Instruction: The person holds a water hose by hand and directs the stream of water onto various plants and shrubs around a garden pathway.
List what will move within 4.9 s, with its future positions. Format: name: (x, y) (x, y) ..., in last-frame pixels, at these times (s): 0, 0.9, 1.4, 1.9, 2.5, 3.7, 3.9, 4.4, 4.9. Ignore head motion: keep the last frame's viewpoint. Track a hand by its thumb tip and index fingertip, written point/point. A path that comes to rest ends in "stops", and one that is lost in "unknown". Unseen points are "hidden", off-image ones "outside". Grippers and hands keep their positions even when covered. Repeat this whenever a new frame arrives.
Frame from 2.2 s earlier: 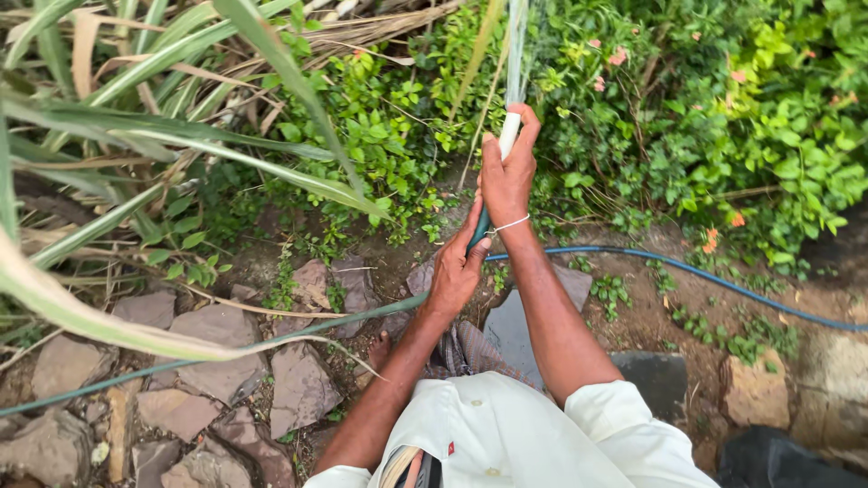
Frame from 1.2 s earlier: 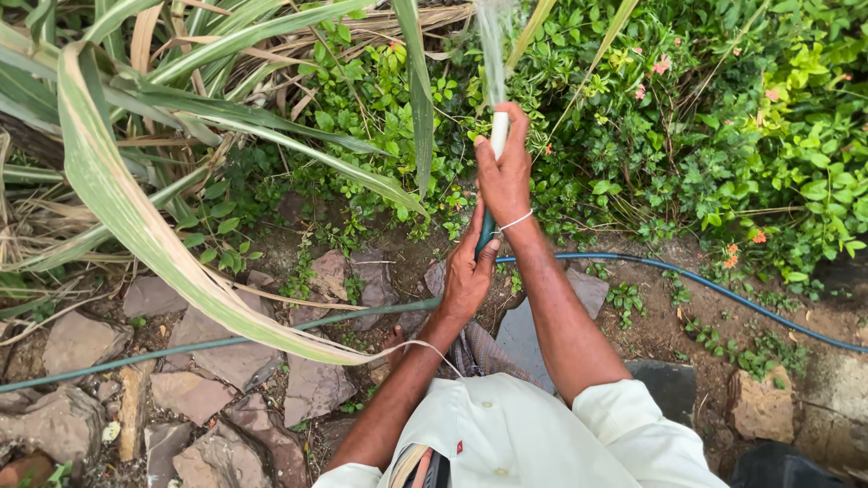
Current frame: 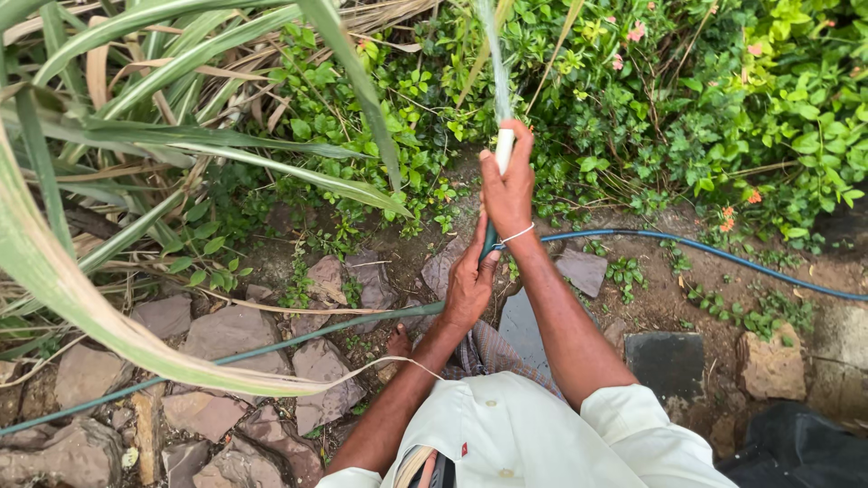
green garden hose with white tip: (490, 240) (504, 245) (529, 250) (554, 259) (520, 252) (532, 227) (527, 227) (528, 238) (524, 241)
left hand: (498, 250)/(481, 212) (508, 262)/(500, 217) (531, 268)/(529, 223) (553, 279)/(557, 233) (522, 272)/(520, 228) (529, 250)/(528, 205) (523, 252)/(522, 208) (523, 265)/(524, 220) (519, 269)/(519, 224)
right hand: (485, 153)/(507, 122) (516, 166)/(543, 139) (553, 170)/(583, 148) (588, 183)/(620, 164) (548, 173)/(576, 153) (566, 137)/(597, 117) (559, 136)/(588, 115) (563, 156)/(592, 138) (553, 158)/(584, 137)

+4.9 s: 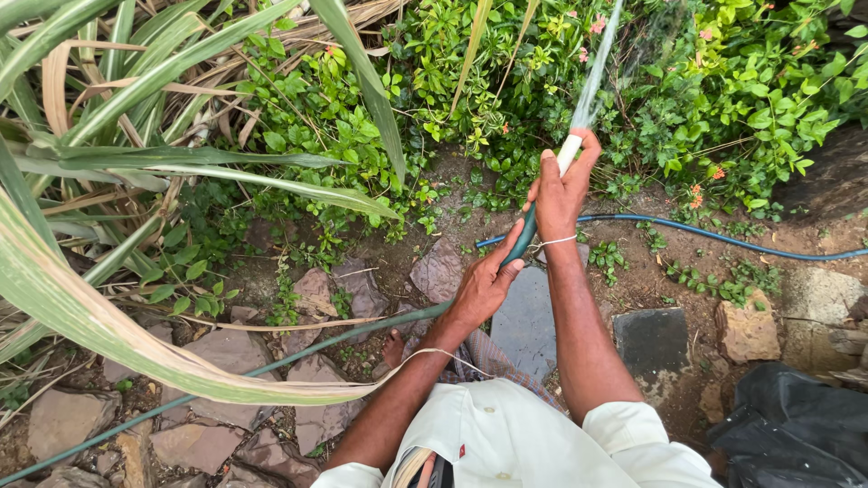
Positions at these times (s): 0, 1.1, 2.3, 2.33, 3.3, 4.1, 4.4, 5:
green garden hose with white tip: (525, 236) (482, 264) (505, 282) (505, 281) (529, 283) (467, 264) (457, 258) (522, 234)
left hand: (522, 264)/(518, 220) (490, 283)/(476, 241) (512, 300)/(499, 258) (511, 300)/(499, 259) (530, 305)/(529, 260) (478, 277)/(460, 236) (468, 267)/(448, 227) (531, 248)/(520, 198)
right hand: (547, 153)/(574, 130) (490, 178)/(513, 152) (525, 198)/(552, 177) (526, 198)/(553, 177) (567, 205)/(599, 190) (474, 169)/(499, 142) (452, 161)/(476, 129) (567, 132)/(603, 107)

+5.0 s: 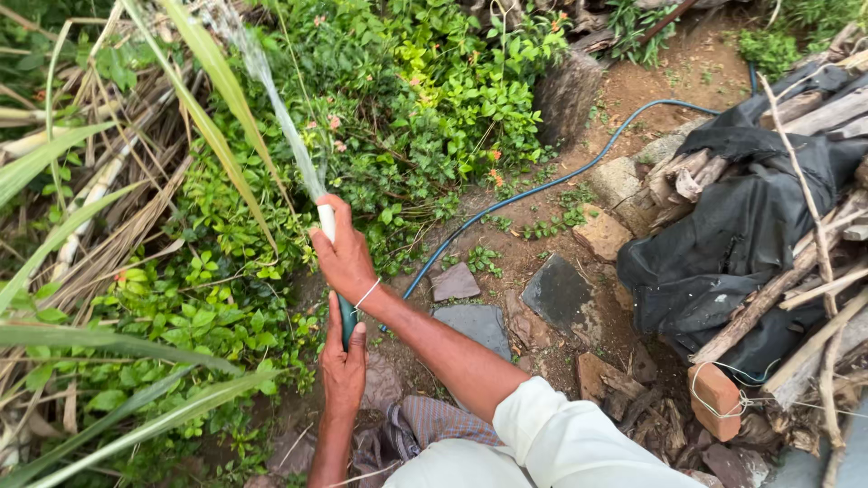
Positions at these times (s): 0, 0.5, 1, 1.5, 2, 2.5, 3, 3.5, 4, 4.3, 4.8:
green garden hose with white tip: (347, 320) (362, 314) (347, 341) (356, 347) (381, 348) (347, 383) (353, 383) (393, 360) (373, 351) (376, 338) (375, 329)
left hand: (364, 324)/(329, 294) (375, 317)/(345, 284) (361, 344)/(326, 317) (370, 353)/(338, 327) (394, 363)/(367, 331) (361, 396)/(327, 371) (366, 395)/(334, 371) (402, 374)/(380, 342) (384, 366)/(360, 335) (387, 351)/(365, 319) (388, 345)/(364, 313)
right hand: (315, 230)/(325, 198) (336, 221)/(349, 192) (310, 261)/(317, 228) (323, 274)/(330, 246) (362, 285)/(371, 263) (314, 327)/(317, 303) (324, 330)/(328, 306) (379, 300)/(389, 281) (353, 280)/(364, 255) (360, 261)/(374, 235) (362, 254)/(376, 229)

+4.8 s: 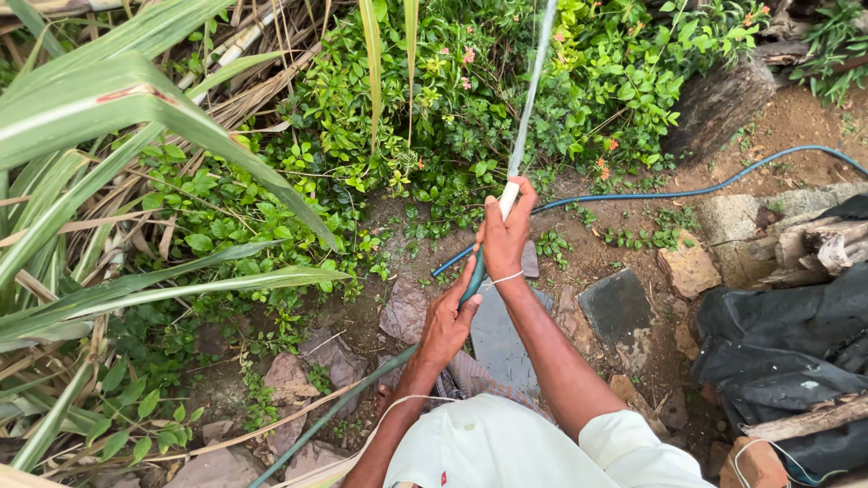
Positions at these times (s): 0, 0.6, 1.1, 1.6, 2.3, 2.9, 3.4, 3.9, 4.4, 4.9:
green garden hose with white tip: (476, 275) (413, 231) (381, 137) (368, 168) (418, 143) (461, 156) (453, 164) (397, 173) (428, 180) (461, 184)
left hand: (483, 295)/(471, 256) (425, 246)/(397, 205) (394, 161)/(350, 112) (385, 185)/(336, 143) (430, 167)/(395, 117) (469, 174)/(450, 119) (465, 177)/(440, 127) (414, 187)/(374, 139) (443, 191)/(409, 143) (474, 200)/(452, 147)
right hand: (490, 198)/(512, 179) (398, 136)/(425, 99) (345, 19)/outside (308, 58)/(315, 12) (385, 31)/outside (458, 46)/(482, 14) (438, 54)/(459, 21) (356, 62)/(369, 20) (404, 72)/(421, 35) (457, 80)/(478, 50)

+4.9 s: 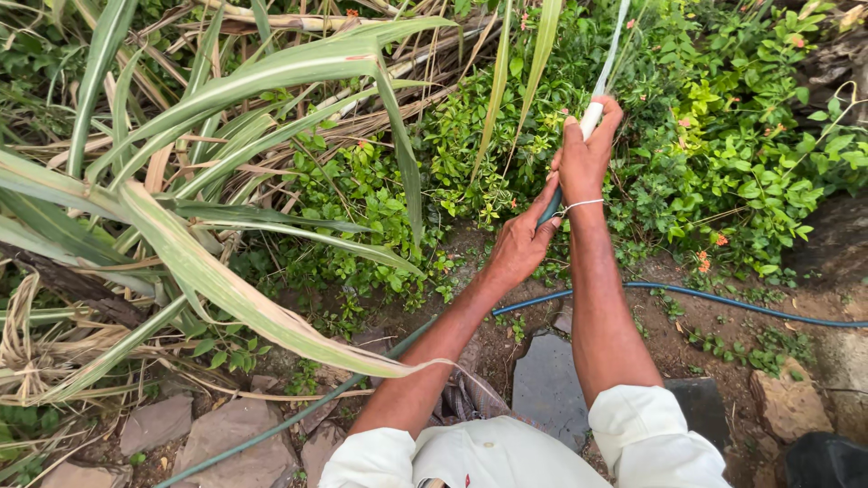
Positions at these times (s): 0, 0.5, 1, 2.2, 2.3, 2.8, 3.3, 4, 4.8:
green garden hose with white tip: (551, 206) (545, 205) (504, 187) (450, 179) (448, 178) (447, 181) (489, 189) (540, 209) (519, 200)
left hand: (560, 221)/(552, 169) (552, 220)/(543, 169) (514, 202)/(491, 153) (461, 195)/(424, 152) (459, 194)/(419, 152) (458, 197)/(418, 154) (496, 207)/(474, 160) (544, 222)/(536, 173) (525, 214)/(511, 165)
right hand: (572, 120)/(597, 99) (561, 118)/(588, 96) (501, 96)/(521, 68) (425, 89)/(431, 62) (422, 88)/(426, 58) (420, 96)/(424, 58) (480, 102)/(497, 76) (555, 127)/(581, 105) (525, 115)/(548, 91)

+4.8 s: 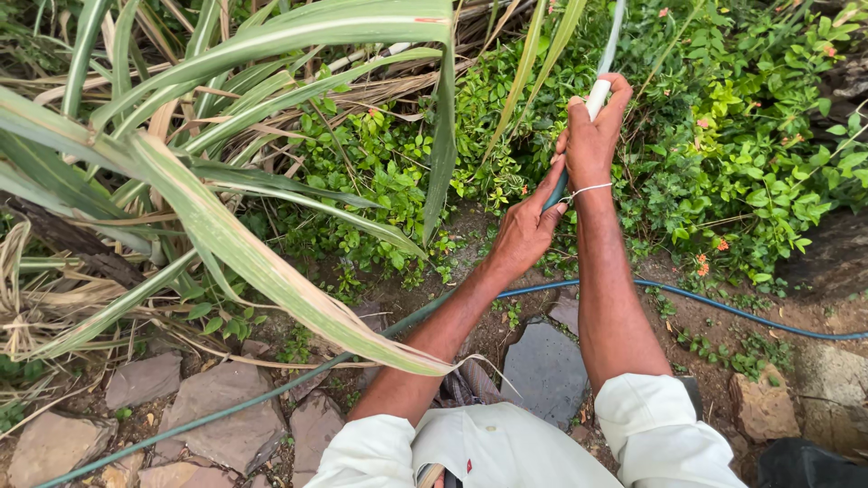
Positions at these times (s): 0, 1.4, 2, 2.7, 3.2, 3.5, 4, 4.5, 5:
green garden hose with white tip: (557, 191) (562, 207) (572, 211) (509, 181) stops
left hand: (564, 207)/(557, 153) (569, 219)/(566, 169) (578, 227)/(577, 176) (519, 196)/(498, 147) stops
right hand: (575, 101)/(603, 78) (582, 111)/(613, 89) (596, 121)/(625, 101) (507, 86)/(529, 54) (510, 84)/(534, 53) (508, 90)/(533, 53) (517, 88)/(546, 55) (521, 88)/(545, 59) (515, 89)/(539, 60)

